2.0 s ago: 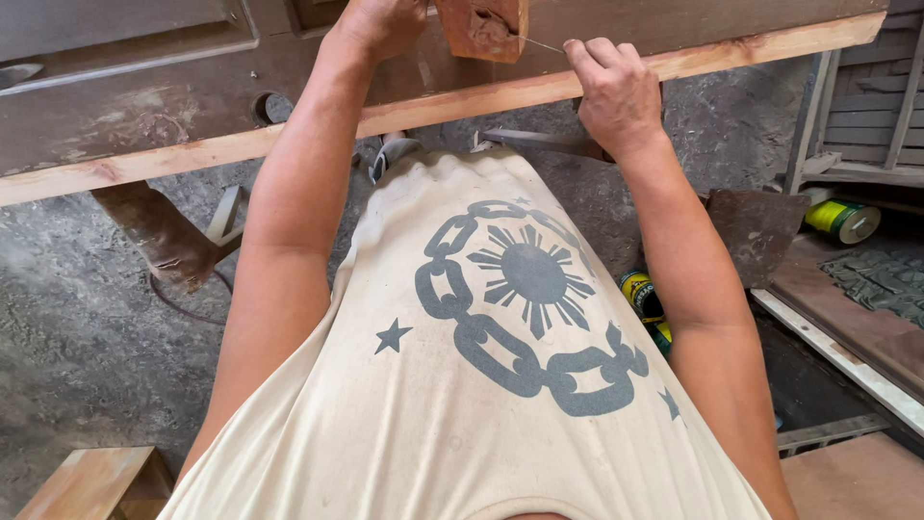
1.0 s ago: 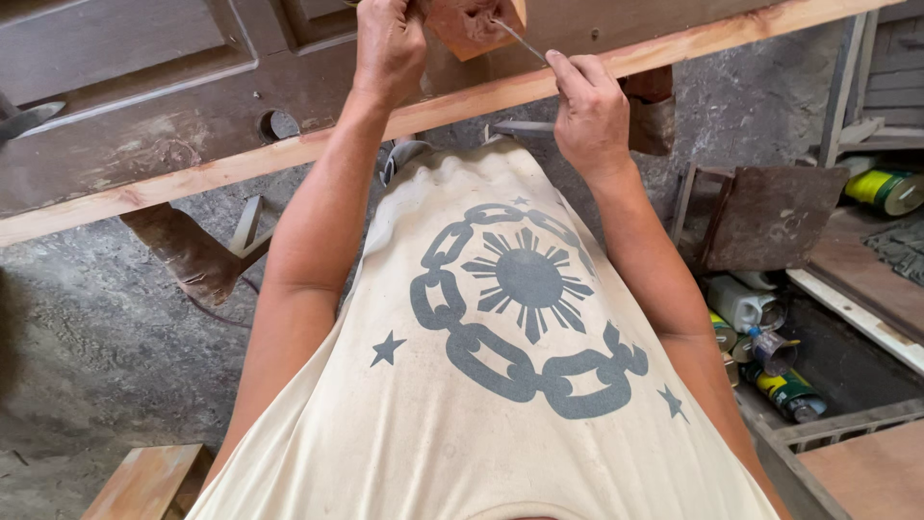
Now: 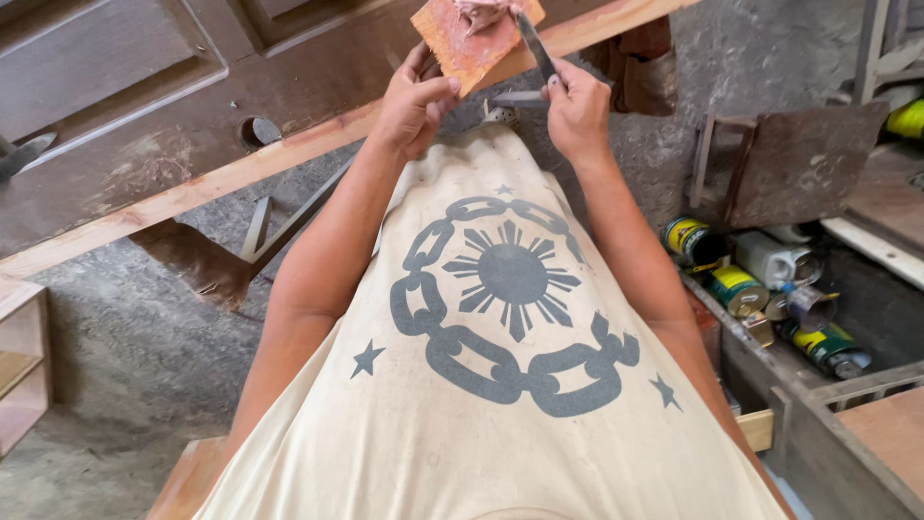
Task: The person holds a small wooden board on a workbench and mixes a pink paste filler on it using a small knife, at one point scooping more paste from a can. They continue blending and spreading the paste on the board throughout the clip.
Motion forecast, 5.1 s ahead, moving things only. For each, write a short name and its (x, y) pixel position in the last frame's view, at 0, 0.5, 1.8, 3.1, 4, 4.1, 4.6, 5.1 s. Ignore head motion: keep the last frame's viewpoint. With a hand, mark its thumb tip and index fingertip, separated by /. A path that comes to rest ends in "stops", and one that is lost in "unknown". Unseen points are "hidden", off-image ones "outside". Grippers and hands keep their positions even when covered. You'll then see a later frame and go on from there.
small wooden board with pink paste: (478, 30) (474, 30) (468, 31) (461, 21) (485, 20) (478, 25) (479, 30) (465, 35)
small mixing knife: (537, 49) (532, 57) (512, 26) (516, 61) (535, 42) (516, 74) (565, 50) (504, 82)
left hand: (455, 84)/(447, 34) (457, 81)/(446, 33) (446, 83)/(410, 6) (435, 80)/(433, 19) (454, 87)/(448, 25) (455, 92)/(444, 29) (455, 91)/(445, 32) (444, 107)/(432, 47)
right hand: (557, 76)/(546, 53) (548, 81)/(534, 58) (537, 60)/(525, 42) (533, 70)/(523, 49) (554, 74)/(549, 51) (537, 102)/(533, 81) (565, 85)/(555, 59) (531, 107)/(527, 87)

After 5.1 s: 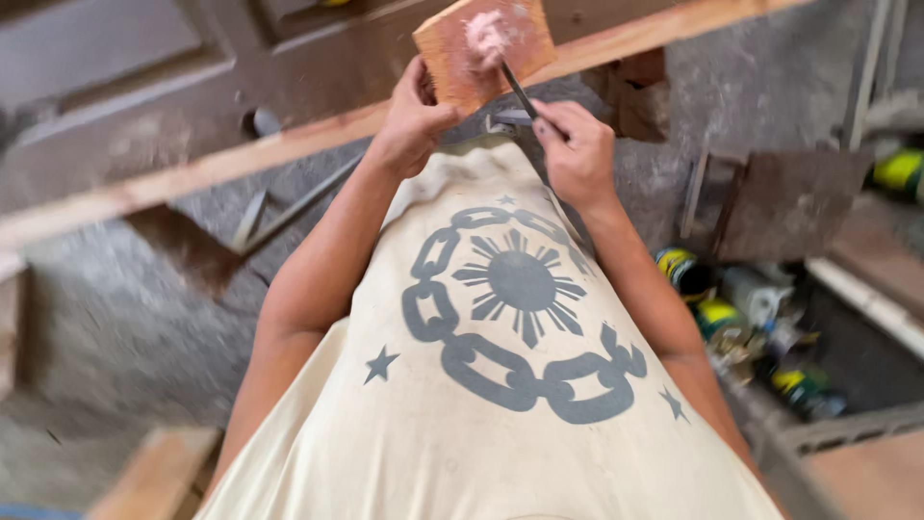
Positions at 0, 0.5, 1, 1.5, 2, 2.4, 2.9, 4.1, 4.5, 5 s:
small wooden board with pink paste: (485, 46) (433, 110) (298, 176) (199, 237) (172, 266) (75, 280) (60, 244) (108, 94) (109, 104) (87, 102)
small mixing knife: (520, 94) (472, 133) (320, 192) (199, 261) (172, 278) (79, 300) (69, 286) (97, 116) (65, 125) (77, 121)
left hand: (459, 114)/(452, 55) (423, 167)/(408, 123) (294, 231)/(288, 187) (207, 286)/(203, 251) (172, 311)/(173, 276) (60, 325)/(70, 283) (35, 286)/(51, 240) (64, 89)/(75, 89) (73, 95)/(82, 99) (60, 110)/(49, 88)
right hand: (545, 121)/(542, 101) (502, 146)/(491, 132) (349, 200)/(335, 190) (223, 264)/(207, 258) (201, 281)/(188, 273) (100, 308)/(88, 299) (90, 300)/(78, 288) (114, 144)/(106, 124) (79, 147)/(72, 130) (86, 134)/(78, 118)

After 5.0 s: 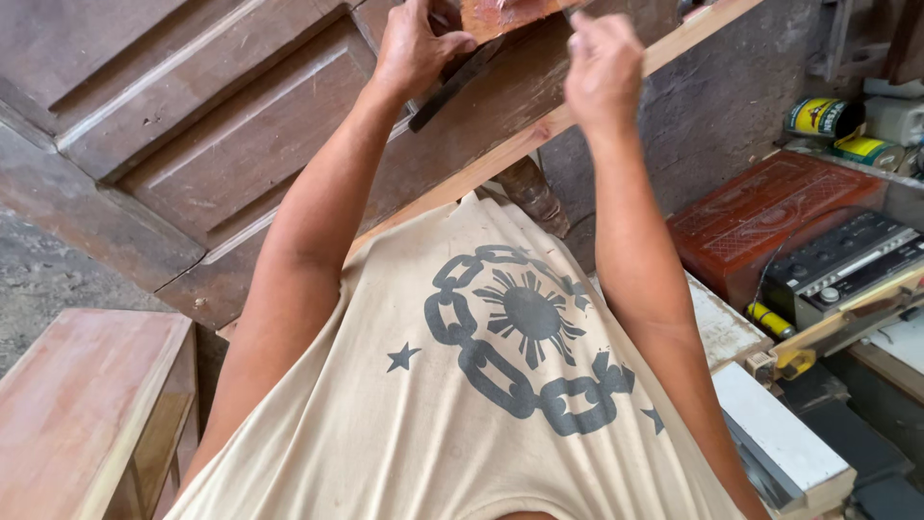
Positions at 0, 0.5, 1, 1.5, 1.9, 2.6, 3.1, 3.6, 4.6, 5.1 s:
small wooden board with pink paste: (511, 13) (513, 10) (516, 14) (498, 25) (497, 21) (504, 15) (493, 28) (498, 24) (499, 17) (494, 27)
small mixing knife: (567, 16) (536, 20) (534, 28) (543, 23) (550, 18) (538, 19) (571, 39) (568, 41) (530, 44) (560, 32)
left hand: (473, 35)/(455, 14) (480, 54)/(458, 0) (475, 50)/(450, 15) (475, 51)/(450, 30) (472, 48)/(446, 24) (471, 47)/(444, 12) (472, 51)/(448, 33) stops
right hand: (577, 29)/(571, 11) (553, 57)/(549, 37) (559, 54)/(551, 40) (559, 39)/(556, 31) (556, 41)/(554, 24) (558, 47)/(555, 30) (579, 58)/(579, 41) (574, 60)/(566, 50) (547, 67)/(542, 48) (579, 57)/(577, 32)

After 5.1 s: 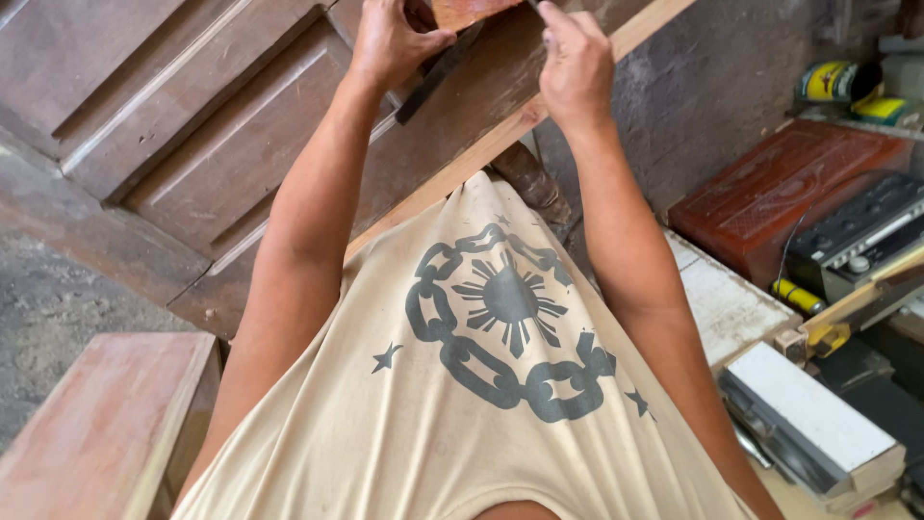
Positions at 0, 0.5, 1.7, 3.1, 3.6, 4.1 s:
small wooden board with pink paste: (471, 10) (480, 5) outside outside outside outside
small mixing knife: (536, 6) (524, 22) outside (499, 18) outside outside
left hand: (454, 34)/(427, 17) (454, 35)/(427, 11) (449, 36)/outside (455, 38)/outside (452, 40)/outside (457, 40)/outside
right hand: (558, 30)/(553, 4) (539, 49)/(532, 51) (574, 26)/(568, 7) (514, 48)/(513, 54) (547, 31)/(540, 5) (557, 32)/(549, 29)

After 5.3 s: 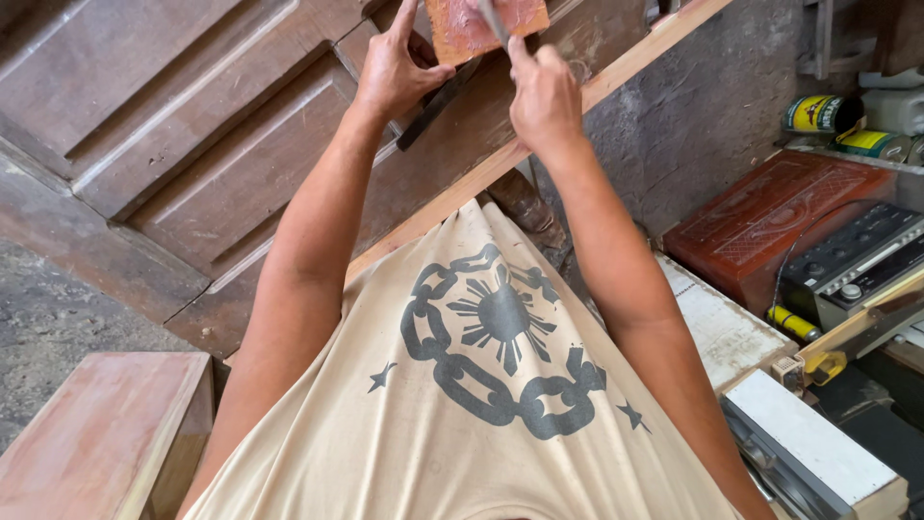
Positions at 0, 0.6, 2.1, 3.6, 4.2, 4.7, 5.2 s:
small wooden board with pink paste: (485, 23) (487, 33) (486, 32) (484, 72) (472, 73) (466, 68) (474, 77)
small mixing knife: (494, 23) (536, 41) (572, 82) (560, 90) (582, 112) (548, 128) (515, 145)
left hand: (447, 69)/outside (452, 70)/(429, 11) (459, 48)/(449, 27) (458, 116)/(443, 52) (448, 119)/(427, 49) (443, 107)/(425, 40) (454, 120)/(437, 50)
right hand: (537, 60)/(526, 32) (555, 67)/(547, 51) (575, 118)/(587, 81) (561, 140)/(564, 111) (580, 145)/(590, 112) (559, 180)/(560, 155) (529, 191)/(536, 154)

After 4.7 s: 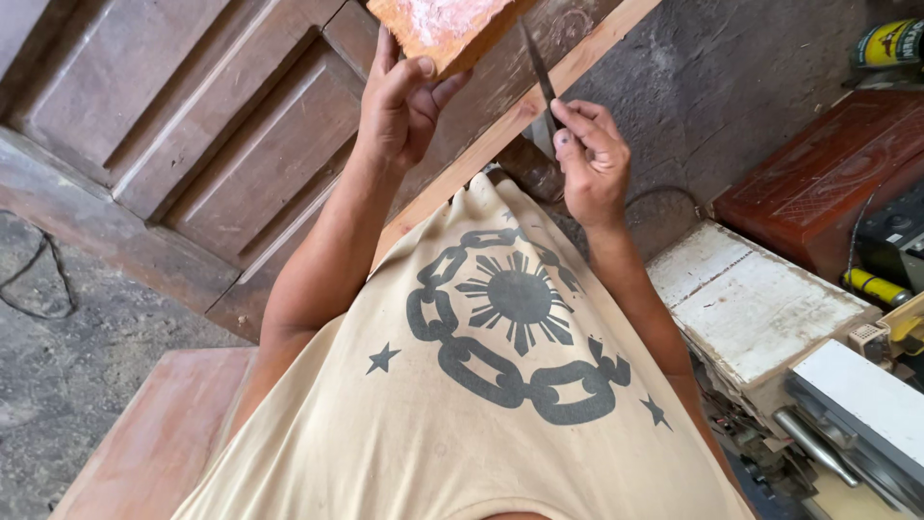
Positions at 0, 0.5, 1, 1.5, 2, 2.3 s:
small wooden board with pink paste: (448, 23) (457, 32) (450, 34) (454, 32) (488, 43) (478, 34)
small mixing knife: (541, 75) (506, 97) (541, 95) (521, 114) (508, 80) (534, 107)
left hand: (425, 67)/(405, 1) (439, 79)/(419, 10) (431, 75)/(404, 10) (434, 67)/(410, 4) (464, 87)/(429, 13) (456, 78)/outside
right hand: (560, 132)/(557, 103) (528, 146)/(529, 104) (550, 144)/(544, 128) (535, 146)/(524, 127) (526, 134)/(523, 93) (555, 150)/(548, 118)

